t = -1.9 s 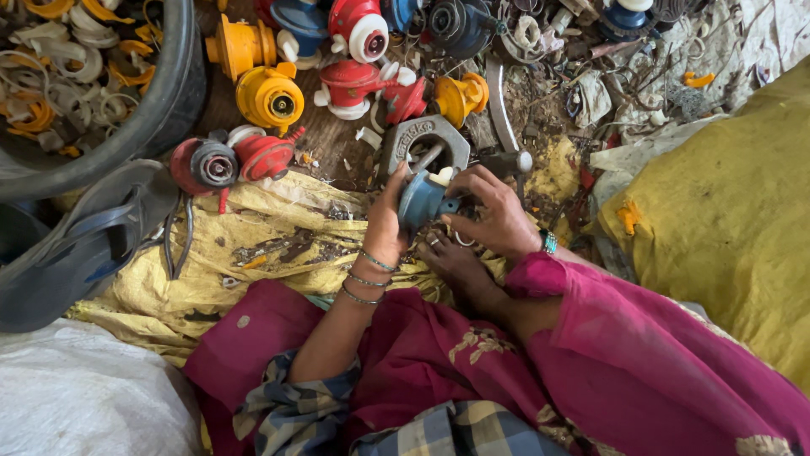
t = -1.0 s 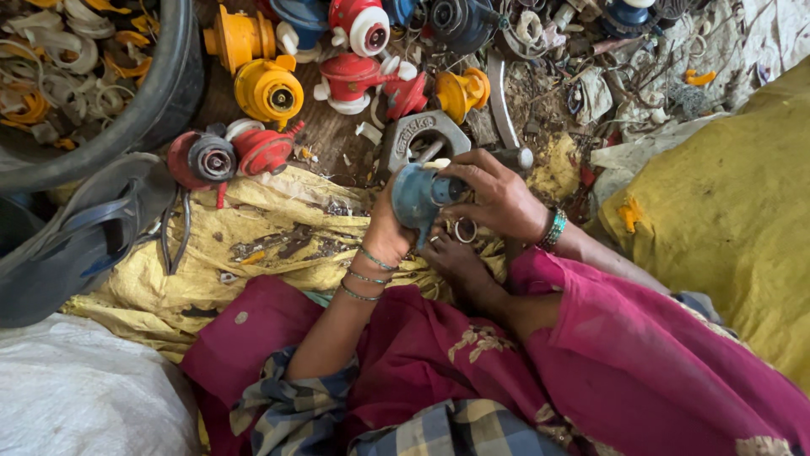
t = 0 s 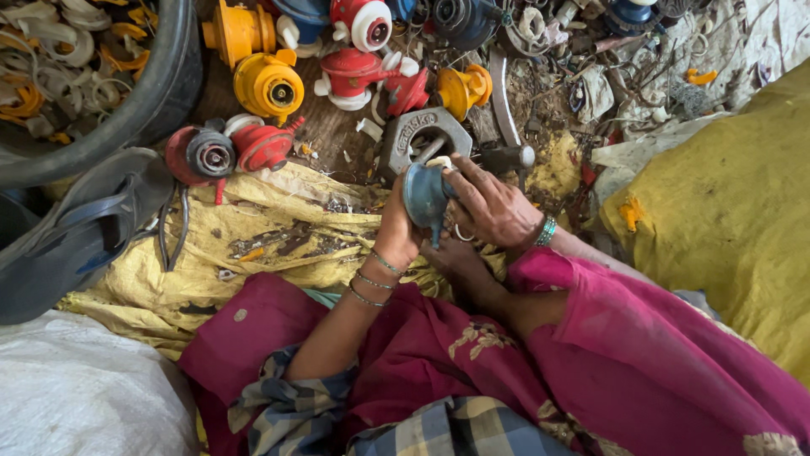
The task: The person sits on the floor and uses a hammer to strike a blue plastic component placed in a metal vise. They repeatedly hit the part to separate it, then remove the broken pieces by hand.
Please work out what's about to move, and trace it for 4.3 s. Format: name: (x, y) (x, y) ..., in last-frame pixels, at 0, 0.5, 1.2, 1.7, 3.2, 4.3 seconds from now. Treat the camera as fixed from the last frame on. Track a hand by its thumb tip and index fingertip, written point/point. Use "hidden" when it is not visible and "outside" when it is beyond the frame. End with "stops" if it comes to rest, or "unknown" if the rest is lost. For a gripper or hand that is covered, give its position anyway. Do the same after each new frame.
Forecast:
left hand: (403, 170)/(429, 168) (402, 170)/(433, 170) (401, 170)/(427, 174) (397, 164)/(422, 171) (403, 169)/(427, 170) (406, 163)/(437, 151)
right hand: (455, 204)/(449, 167) (461, 200)/(458, 167) (467, 206)/(465, 164) (458, 205)/(459, 164) (461, 228)/(464, 177) (464, 211)/(466, 171)

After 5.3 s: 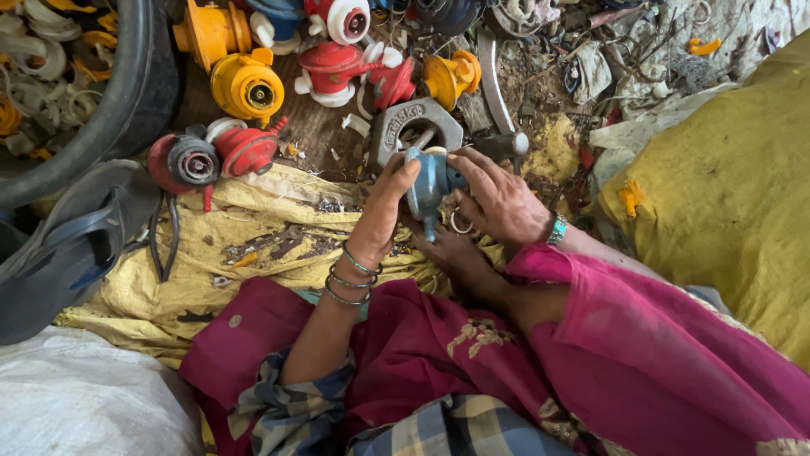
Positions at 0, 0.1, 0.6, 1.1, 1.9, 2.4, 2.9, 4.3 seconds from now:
blue gas regulator with cream knob: (429, 184) (432, 183) (441, 191) (440, 191) (445, 192) (443, 192) (395, 170) (394, 157)
left hand: (411, 165)/(431, 154) (413, 168)/(428, 154) (419, 172)/(434, 163) (419, 179)/(426, 157) (433, 200)/(427, 160) (439, 207)/(421, 165) (365, 158)/(392, 157) (374, 141)/(370, 137)
right hand: (459, 197)/(455, 154) (462, 193)/(455, 152) (462, 198)/(458, 156) (465, 195)/(462, 155) (471, 195)/(467, 158) (469, 188)/(464, 159) (489, 167)/(497, 125) (487, 161)/(479, 141)

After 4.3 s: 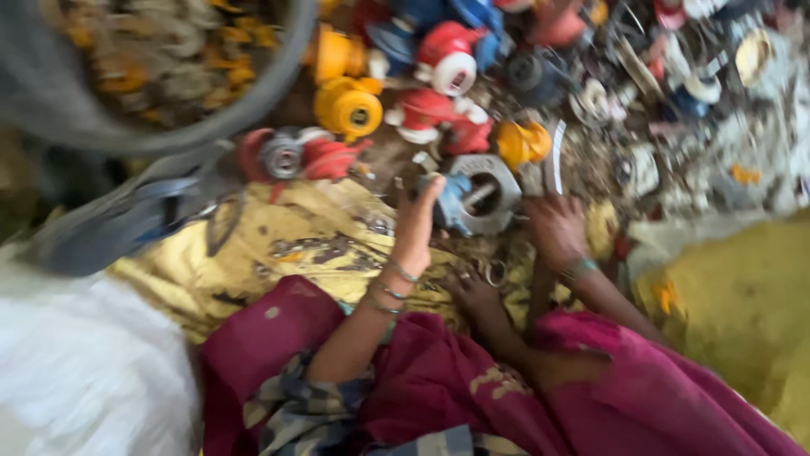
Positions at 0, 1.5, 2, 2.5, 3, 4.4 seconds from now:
blue gas regulator with cream knob: (448, 201) (435, 209) (427, 211) (414, 204) (415, 201) (425, 207)
long curved metal knife: (554, 176) (554, 176) (554, 176) (554, 176) (558, 189) (584, 192)
left hand: (437, 183)/(429, 177) (419, 190)/(419, 190) (405, 189)/(415, 198) (391, 182)/(407, 194) (391, 180)/(409, 194) (407, 180)/(423, 196)
right hand: (526, 226)/(524, 206) (602, 218)/(608, 225) (550, 260)/(561, 250) (548, 242)/(544, 253) (547, 244)/(541, 250) (562, 265)/(583, 250)

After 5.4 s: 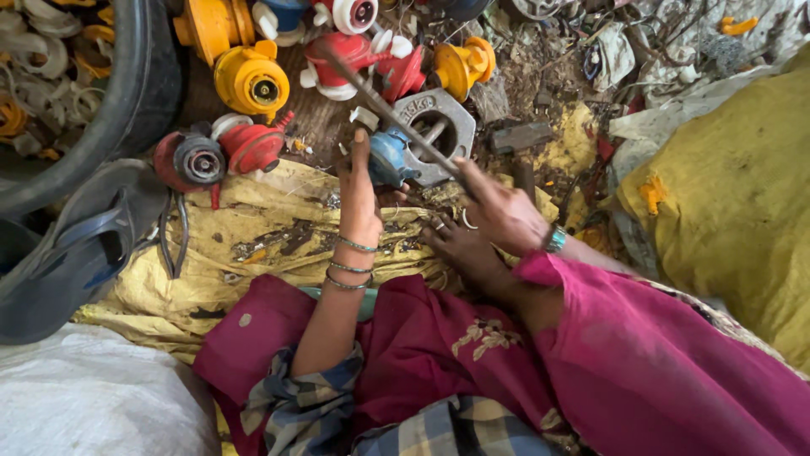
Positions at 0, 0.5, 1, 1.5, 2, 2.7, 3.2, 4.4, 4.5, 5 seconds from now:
blue gas regulator with cream knob: (389, 158) (386, 159) (388, 162) (379, 158) (375, 159) (377, 155) (403, 177) (420, 185) (419, 186) (419, 194)
long curved metal knife: (408, 129) (404, 136) (405, 123) (401, 123) (521, 85) (544, 94) (514, 92) stops
left hand: (357, 139)/(357, 142) (358, 137)/(349, 134) (370, 144)/(360, 139) (401, 177)/(360, 138) (396, 167)/(355, 143) (361, 160)/(363, 146) (376, 163)/(394, 130) (405, 192)/(412, 152) (405, 193)/(412, 155) (402, 198)/(415, 162)
right hand: (466, 203)/(460, 157) (460, 200)/(454, 152) (463, 199)/(458, 147) (464, 209)/(467, 160) (516, 160)/(542, 123) (530, 167)/(543, 131) (440, 202)/(435, 151) (453, 191)/(445, 175) (450, 190)/(441, 175) (452, 205)/(439, 183)

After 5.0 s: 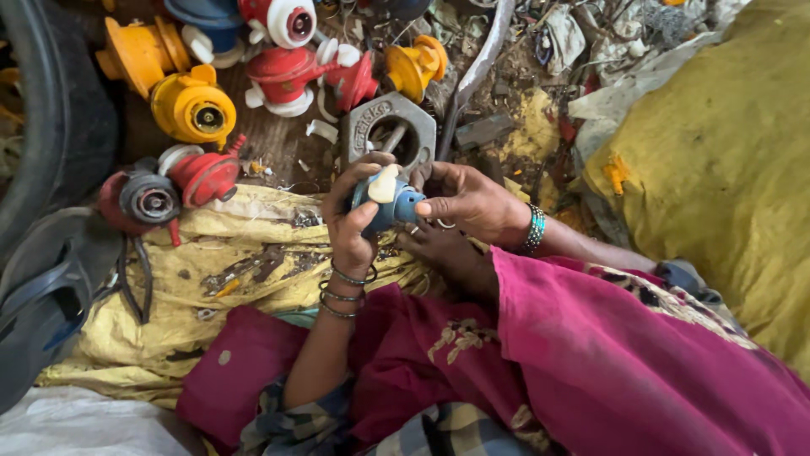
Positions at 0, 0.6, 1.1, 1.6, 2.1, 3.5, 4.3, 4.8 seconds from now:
left hand: (369, 208)/(378, 169) (369, 205)/(380, 170) (372, 204)/(385, 170) (369, 188)/(385, 160) (384, 182)/(401, 161) stops
right hand: (420, 208)/(406, 187) (418, 213)/(413, 190) (420, 211)/(417, 193) (421, 203)/(411, 181) (425, 221)/(416, 188) (420, 219)/(411, 184) (414, 224)/(407, 190) (405, 236)/(403, 207)

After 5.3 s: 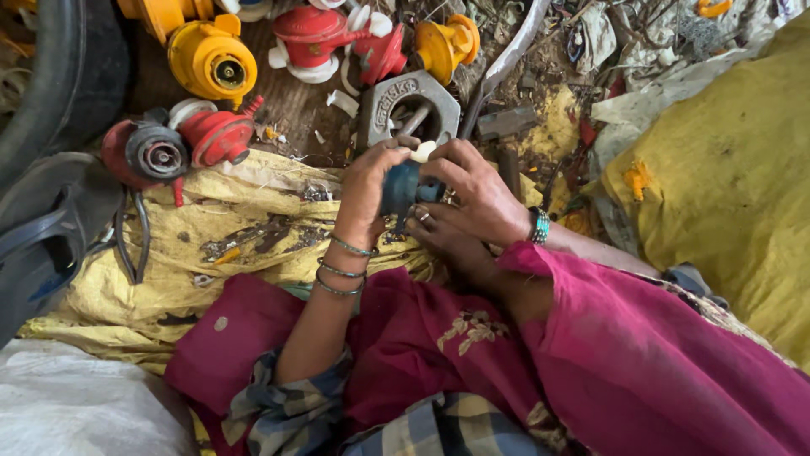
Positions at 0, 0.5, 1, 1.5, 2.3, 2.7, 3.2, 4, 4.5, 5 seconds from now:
blue gas regulator with cream knob: (408, 185) (409, 185) (402, 175) (381, 118) (373, 113) (376, 139) (402, 165) (386, 152) (386, 154) (362, 148)
left hand: (399, 152)/(412, 143) (404, 151)/(419, 144) (387, 146)/(401, 136) (358, 94)/(365, 87) (340, 89)/(360, 86) (336, 109)/(380, 85) (381, 139)/(404, 103) (395, 173)/(379, 120) (405, 170)/(384, 119) (376, 151)/(340, 112)
right hand: (430, 211)/(422, 172) (433, 214)/(427, 180) (437, 198)/(439, 162) (473, 194)/(453, 157) (473, 111)/(477, 62) (455, 164)/(451, 118) (425, 201)/(419, 188) (458, 141)/(482, 116) (438, 127)/(479, 76) (473, 116)/(473, 105)

